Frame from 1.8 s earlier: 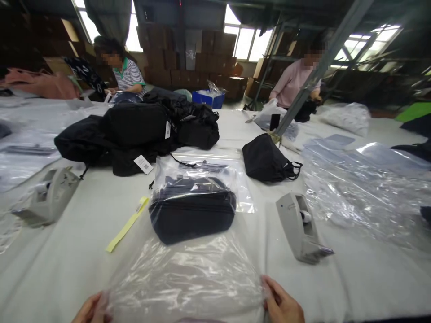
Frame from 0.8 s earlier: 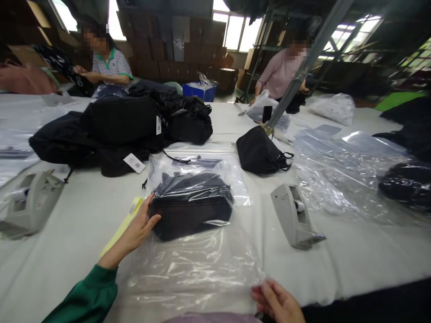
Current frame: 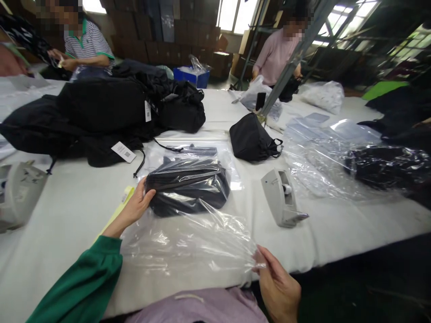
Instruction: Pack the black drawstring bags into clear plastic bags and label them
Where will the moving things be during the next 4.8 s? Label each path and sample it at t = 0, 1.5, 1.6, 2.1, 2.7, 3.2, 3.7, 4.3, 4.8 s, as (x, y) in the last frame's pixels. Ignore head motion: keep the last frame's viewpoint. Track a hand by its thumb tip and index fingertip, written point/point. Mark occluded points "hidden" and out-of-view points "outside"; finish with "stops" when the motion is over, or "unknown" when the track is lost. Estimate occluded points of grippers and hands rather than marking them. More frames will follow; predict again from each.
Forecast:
left hand: (155, 189)/(151, 175) (149, 259)/(165, 235) (152, 244)/(165, 223) (159, 268)/(170, 222) (163, 179)/(166, 184) (165, 177)/(167, 181) (167, 174)/(166, 178) (202, 177)/(198, 176) (199, 180)/(197, 178)
right hand: (255, 253)/(252, 244) (238, 274)/(220, 238) (240, 272)/(223, 242) (245, 214)/(239, 217) (243, 175)/(239, 179) (249, 175)/(249, 163) (217, 172)/(216, 174) (219, 171)/(217, 169) (320, 201)/(310, 207)

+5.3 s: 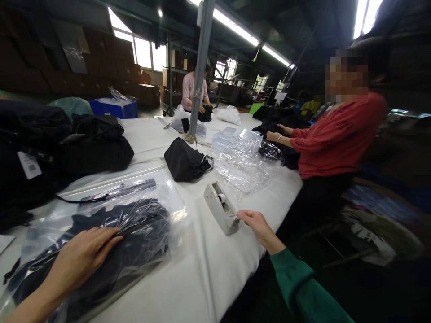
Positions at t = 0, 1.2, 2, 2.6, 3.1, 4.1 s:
black drawstring bag in clear plastic bag: (94, 256) (89, 262) (99, 248) (96, 250) (94, 254) (86, 245)
left hand: (119, 239)/(120, 230) (115, 233)/(114, 234) (115, 233)/(114, 234) (117, 237)/(114, 233) outside (23, 274)/(16, 263)
right hand: (238, 213)/(237, 215) (135, 237)/(141, 239) (139, 224)/(144, 209) (124, 236)/(118, 223) (111, 242)/(105, 225) (90, 233)/(85, 229)

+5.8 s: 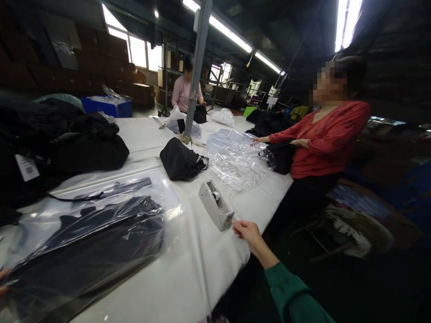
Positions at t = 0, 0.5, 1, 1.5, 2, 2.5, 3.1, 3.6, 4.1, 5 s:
black drawstring bag in clear plastic bag: hidden (118, 240) (119, 238) (120, 235) (122, 238) (122, 234) (125, 230) (118, 237) (124, 238) (108, 241)

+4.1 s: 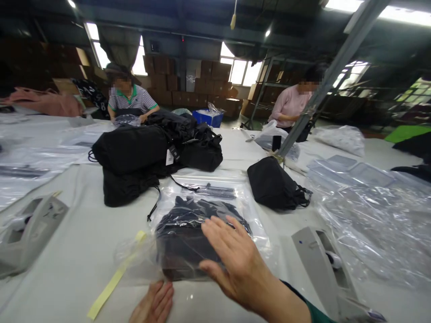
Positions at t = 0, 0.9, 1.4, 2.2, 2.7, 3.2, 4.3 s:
black drawstring bag in clear plastic bag: (201, 240) (209, 247) (198, 322) outside (199, 285) stops
yellow label backing strip: (117, 275) (117, 275) (117, 275) (117, 275) (117, 275) (137, 228) (209, 213)
left hand: (159, 282)/(162, 280) outside outside outside/(141, 296) (127, 216)/(120, 210) (141, 214)/(144, 200) (189, 229)/(185, 217)

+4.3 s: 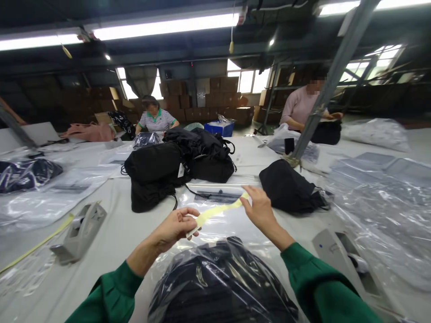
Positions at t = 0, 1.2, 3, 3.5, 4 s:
small white barcode label: hidden (218, 227) (213, 242) (224, 243) (214, 249)
left hand: (199, 221)/(197, 214) (215, 227)/(217, 238) unknown
right hand: (243, 199)/(239, 196) (223, 232)/(219, 221) (219, 238)/(218, 244) (229, 243)/(231, 247) (215, 246)/(220, 257)

